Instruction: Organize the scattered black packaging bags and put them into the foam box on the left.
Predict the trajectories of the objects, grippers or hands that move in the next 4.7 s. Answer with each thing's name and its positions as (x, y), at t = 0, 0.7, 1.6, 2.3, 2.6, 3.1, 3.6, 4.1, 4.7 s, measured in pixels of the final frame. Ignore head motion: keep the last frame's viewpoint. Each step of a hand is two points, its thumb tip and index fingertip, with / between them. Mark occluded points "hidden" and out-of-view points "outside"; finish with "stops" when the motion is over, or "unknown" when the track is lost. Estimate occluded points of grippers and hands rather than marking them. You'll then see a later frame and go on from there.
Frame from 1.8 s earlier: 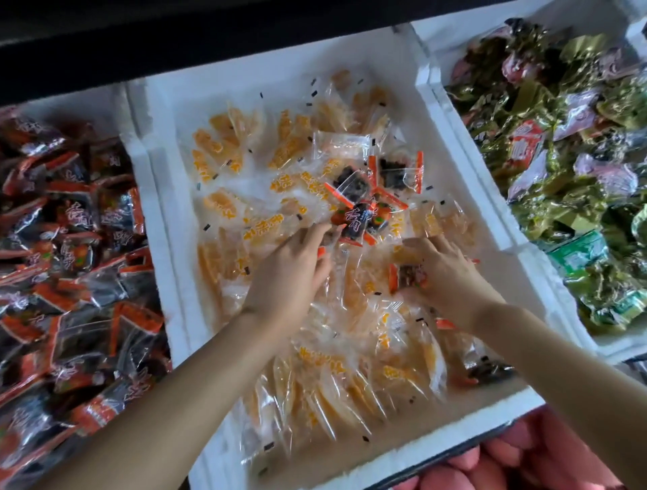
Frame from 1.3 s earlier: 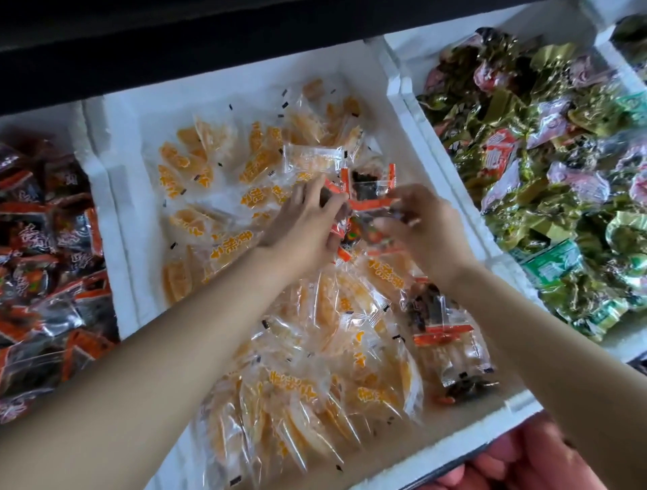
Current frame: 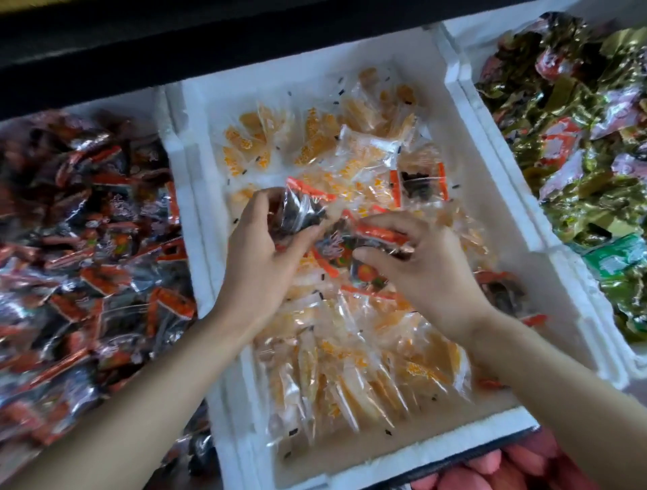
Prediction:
black snack packet with orange edges: (301, 208) (64, 302) hidden hidden hidden hidden hidden hidden hidden
black snack packet with orange edges: (374, 258) (139, 276) hidden hidden hidden hidden hidden hidden hidden
black snack packet with orange edges: (335, 248) (103, 279) hidden hidden hidden hidden hidden hidden hidden
black snack packet with orange edges: (420, 186) (420, 186) (409, 190) (504, 237) (477, 294) (526, 319) (520, 323) (468, 309) (406, 304)
black snack packet with orange edges: hidden (350, 246) (388, 230) (429, 206) (474, 246) (494, 245) (558, 317) (489, 284) (413, 286)
black snack packet with orange edges: (502, 295) (502, 295) (502, 295) (502, 295) (502, 295) (486, 315) (482, 313) (480, 311) (496, 298)
left hand: (316, 223)/(298, 196) (81, 314)/(51, 280) (398, 251)/(387, 210) (416, 223)/(404, 219) (449, 255)/(442, 250) (456, 245)/(454, 236) (559, 343)/(522, 295) (475, 304)/(466, 274) (406, 302)/(394, 268)
right hand: (355, 246)/(354, 219) (140, 291)/(136, 240) (409, 203)/(407, 163) (492, 250)/(499, 236) (457, 329)/(485, 265) (507, 327)/(504, 298) (491, 343)/(526, 315) (484, 311)/(504, 282) (489, 302)/(496, 288)

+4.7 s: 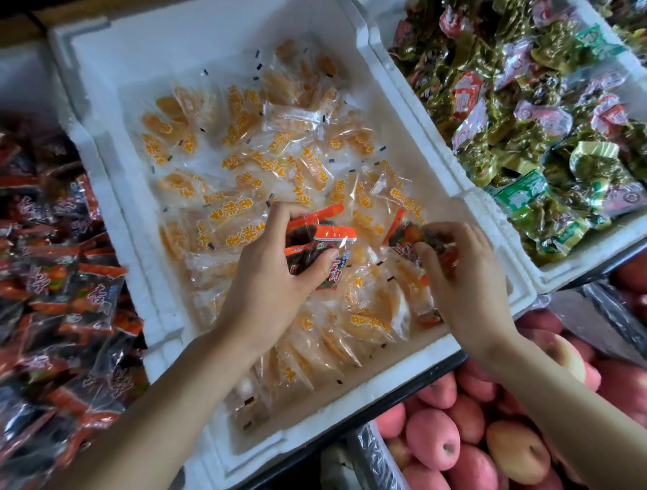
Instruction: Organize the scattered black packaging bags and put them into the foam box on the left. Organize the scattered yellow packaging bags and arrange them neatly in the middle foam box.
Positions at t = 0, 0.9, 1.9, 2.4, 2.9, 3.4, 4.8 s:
black snack packet with orange edges: (330, 255) outside hidden hidden hidden hidden hidden
black snack packet with orange edges: (311, 224) outside hidden hidden hidden hidden hidden
black snack packet with orange edges: (419, 240) (67, 297) hidden hidden hidden hidden hidden
black snack packet with orange edges: (432, 317) (432, 317) (432, 317) (456, 302) (400, 295) (124, 350) hidden
left hand: (330, 252)/(310, 220) outside (422, 330)/(435, 285) (449, 291)/(441, 284) (428, 315)/(426, 286) (133, 354)/(104, 343) (76, 344)/(86, 311)
right hand: (411, 244)/(416, 231) (50, 329)/(38, 289) (463, 302)/(457, 285) (507, 310)/(495, 284) (417, 306)/(416, 295) (242, 306)/(232, 268) (188, 336)/(180, 301)

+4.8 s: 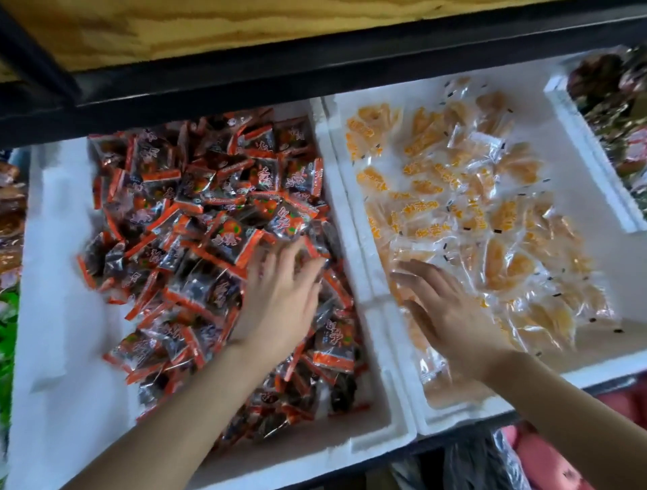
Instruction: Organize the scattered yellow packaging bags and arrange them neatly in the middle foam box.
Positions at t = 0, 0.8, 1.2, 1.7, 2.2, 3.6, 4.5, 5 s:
pile of clear yellow snack packets: (450, 197) (444, 183) (427, 130) (437, 125) (423, 136) stops
left hand: (326, 284)/(327, 261) (454, 262)/(455, 213) (435, 205)/(441, 158) (456, 204)/(468, 150) (531, 263)/(529, 225) (527, 294)/(520, 269) (494, 278)/(486, 268) (590, 317)/(570, 294)
right hand: (414, 299)/(402, 270) (474, 257)/(460, 200) (456, 189)/(450, 141) (519, 188)/(525, 140) (523, 257)/(536, 201) (540, 291)/(521, 248) (560, 323)/(545, 293) (559, 286)/(558, 284)

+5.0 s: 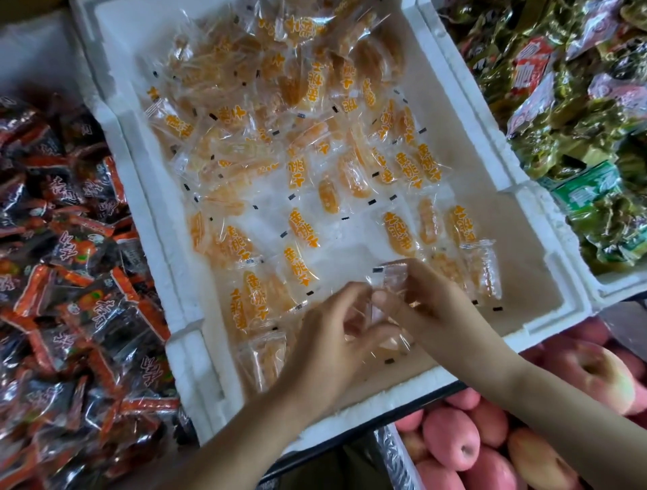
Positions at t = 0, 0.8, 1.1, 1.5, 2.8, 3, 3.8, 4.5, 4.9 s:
clear yellow snack packet: (303, 228) (303, 228) (303, 228) (296, 238) (306, 223) (317, 250) (352, 261) stops
clear yellow snack packet: (399, 233) (399, 233) (399, 233) (399, 233) (399, 233) (399, 233) (398, 233) (368, 248) (370, 256)
left hand: (403, 326)/(388, 296) (345, 328)/(343, 276) (270, 306)/(268, 256) (269, 281)/(263, 245) (253, 270)/(236, 217) (244, 271)/(229, 218) (354, 251)/(347, 219) (323, 237)/(303, 194) (316, 183)/(320, 145)
right hand: (373, 290)/(380, 283) (364, 328)/(363, 296) (305, 262)/(288, 223) (291, 258)/(273, 206) (300, 231)/(293, 186) (305, 253)/(297, 213) (390, 225)/(385, 194) (364, 237)/(370, 216) (408, 284)/(391, 263)

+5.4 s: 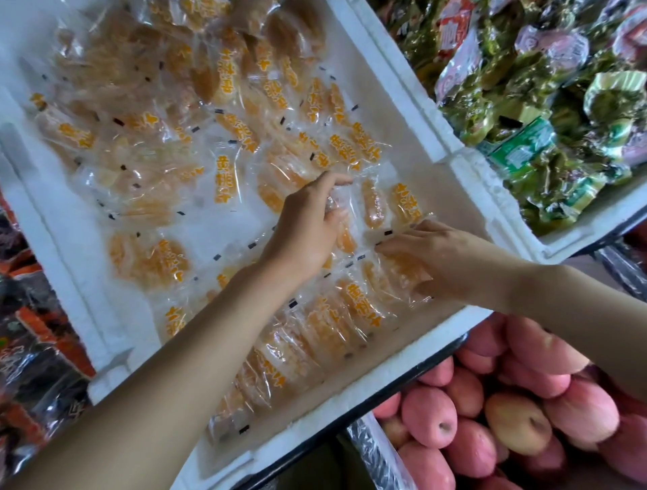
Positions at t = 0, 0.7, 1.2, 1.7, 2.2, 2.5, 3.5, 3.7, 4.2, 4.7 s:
clear yellow snack packet: (373, 203) (372, 204) (364, 210) (368, 223) (365, 220) (365, 220) (365, 220) (365, 220) (365, 220) hidden
clear yellow snack packet: (405, 203) (405, 203) (399, 201) (393, 199) hidden hidden hidden hidden hidden hidden
left hand: (338, 202)/(348, 171) (327, 193)/(332, 166) (348, 224)/(338, 177) (358, 228)/(359, 187) (355, 229)/(355, 199) (317, 203)/(318, 179) (302, 204)/(312, 172) (327, 225)/(342, 194) (305, 231)/(312, 202) (278, 205)/(255, 164)
right hand: (409, 287)/(369, 238) (394, 228)/(369, 203) (375, 219)/(346, 184) (402, 211)/(392, 181) (387, 189)/(372, 157) (343, 155)/(336, 128) (388, 197)/(373, 169) (379, 213)/(357, 180) (349, 184)/(341, 154) (298, 146)/(295, 124)

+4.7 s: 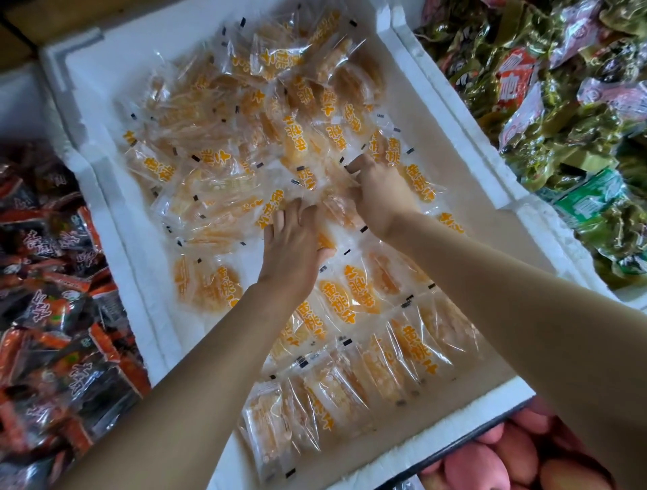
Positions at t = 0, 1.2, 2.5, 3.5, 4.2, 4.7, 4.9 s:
left hand: (332, 240)/(313, 199) (461, 293)/(462, 270) (344, 252)/(340, 225) (443, 324)/(429, 261) (426, 325)/(410, 257) (415, 315)/(391, 284) (406, 273)/(377, 253)
right hand: (354, 184)/(352, 163) (506, 276)/(499, 261) (417, 250)/(396, 222) (440, 337)/(422, 280) (436, 335)/(415, 277) (430, 340)/(421, 287) (441, 310)/(441, 272)

